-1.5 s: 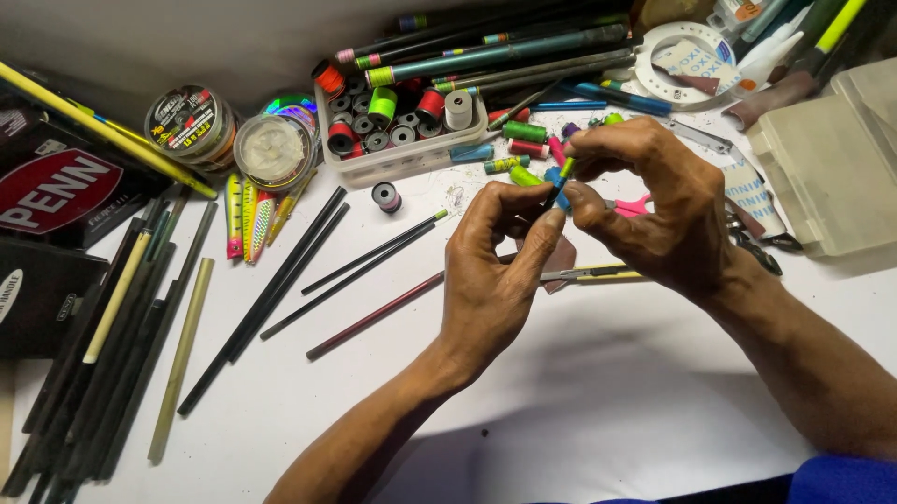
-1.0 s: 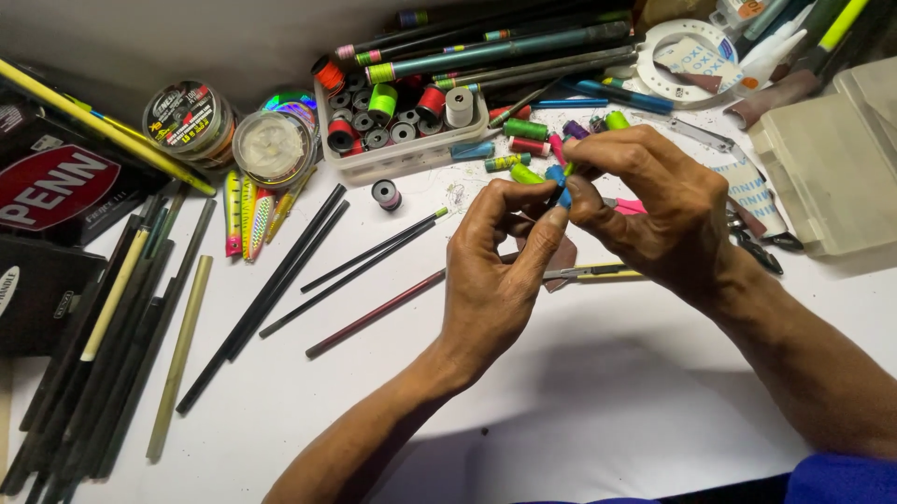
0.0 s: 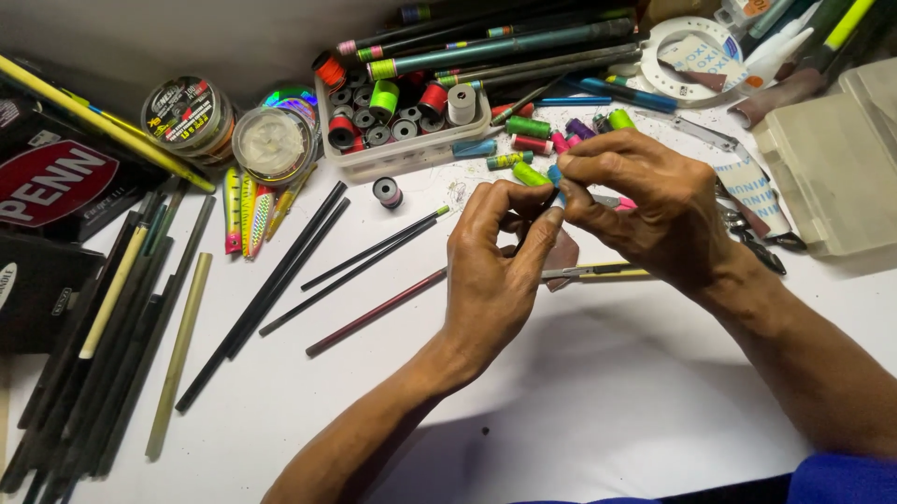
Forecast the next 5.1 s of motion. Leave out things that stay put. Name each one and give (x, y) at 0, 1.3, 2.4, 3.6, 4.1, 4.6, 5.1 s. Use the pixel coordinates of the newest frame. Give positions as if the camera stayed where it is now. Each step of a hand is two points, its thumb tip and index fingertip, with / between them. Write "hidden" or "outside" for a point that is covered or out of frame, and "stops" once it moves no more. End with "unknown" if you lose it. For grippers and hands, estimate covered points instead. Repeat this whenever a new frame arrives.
short black rod with green and blue wrapped tip: (554, 192) (555, 190) (559, 190) (563, 192) (554, 174) stops
left hand: (556, 210)/(553, 201) (553, 205)/(555, 204) (550, 201)/(558, 213) (553, 213)/(565, 192) (555, 201)/(554, 180) (560, 209)/(561, 192) (558, 206)/(558, 191)
right hand: (562, 186)/(564, 171) (565, 182)/(565, 168) (574, 171)/(560, 164) (579, 171)/(563, 153) (568, 186)/(585, 169) (565, 190)/(575, 179) (566, 194)/(577, 183)

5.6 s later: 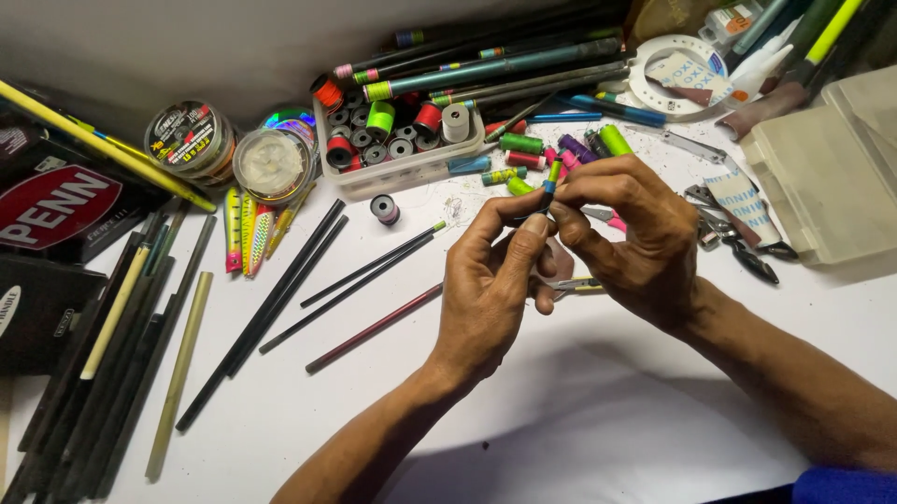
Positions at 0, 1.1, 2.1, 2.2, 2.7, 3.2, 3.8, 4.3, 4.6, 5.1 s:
short black rod with green and blue wrapped tip: (548, 190) (544, 191) (551, 198) (552, 197) (546, 193) (511, 179) stops
yellow utility knife: (586, 284) (586, 284) (586, 284) (586, 284) (586, 284) (564, 287) (565, 234) (567, 169) (564, 172) (552, 191)
left hand: (542, 221)/(551, 202) (532, 220)/(547, 198) (545, 222)/(556, 201) (545, 221)/(554, 200) (529, 212)/(547, 186) (506, 193)/(512, 178) (507, 191)/(502, 181) (505, 192)/(504, 189) (501, 194)/(496, 195) (502, 201)/(491, 191)
right hand: (559, 207)/(563, 192) (555, 207)/(561, 185) (560, 188)/(564, 166) (560, 188)/(562, 165) (593, 161)/(578, 132) (566, 294)/(581, 268) (573, 261)/(590, 256) (581, 184)/(574, 186) (583, 193)/(557, 157) (573, 204)/(553, 164)

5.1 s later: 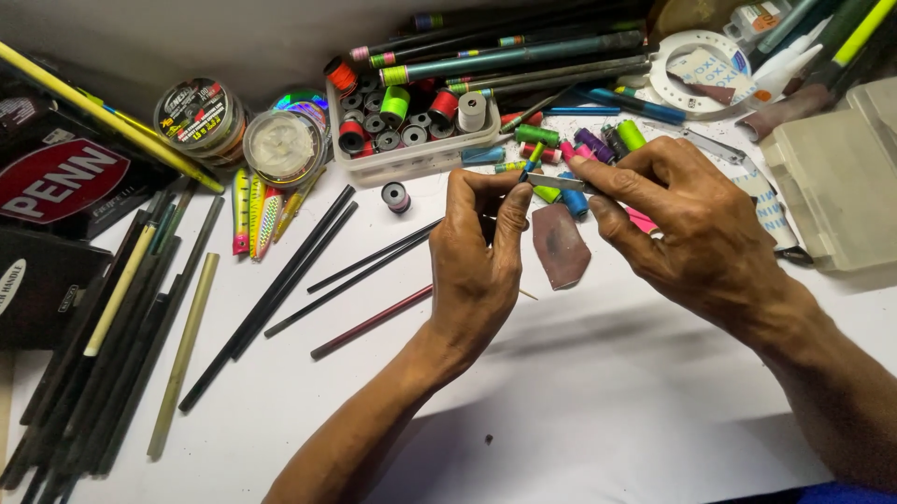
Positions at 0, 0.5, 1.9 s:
short black rod with green and blue wrapped tip: (527, 171) (536, 172) (543, 179)
yellow utility knife: (577, 185) (571, 184) (560, 193)
left hand: (524, 192)/(512, 182) (533, 198)/(516, 191) (535, 202)/(529, 198)
right hand: (594, 199)/(576, 157) (588, 202)/(571, 150) (574, 214)/(568, 182)

